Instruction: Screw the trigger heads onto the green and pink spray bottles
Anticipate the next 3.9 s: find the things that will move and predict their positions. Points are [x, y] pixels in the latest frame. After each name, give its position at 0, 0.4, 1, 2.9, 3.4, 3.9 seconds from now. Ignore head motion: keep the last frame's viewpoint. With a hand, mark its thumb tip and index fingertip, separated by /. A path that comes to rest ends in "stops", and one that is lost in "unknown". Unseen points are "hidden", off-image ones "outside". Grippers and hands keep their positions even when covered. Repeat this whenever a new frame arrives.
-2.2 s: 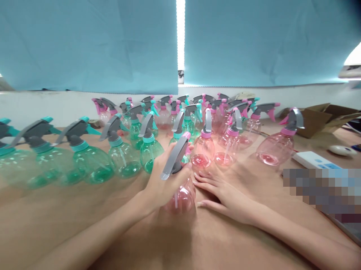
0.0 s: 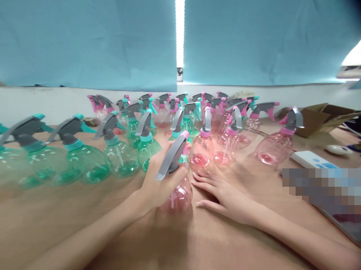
left hand: [179, 167]/[185, 157] [183, 164]/[189, 149] [184, 167]/[191, 151] unknown

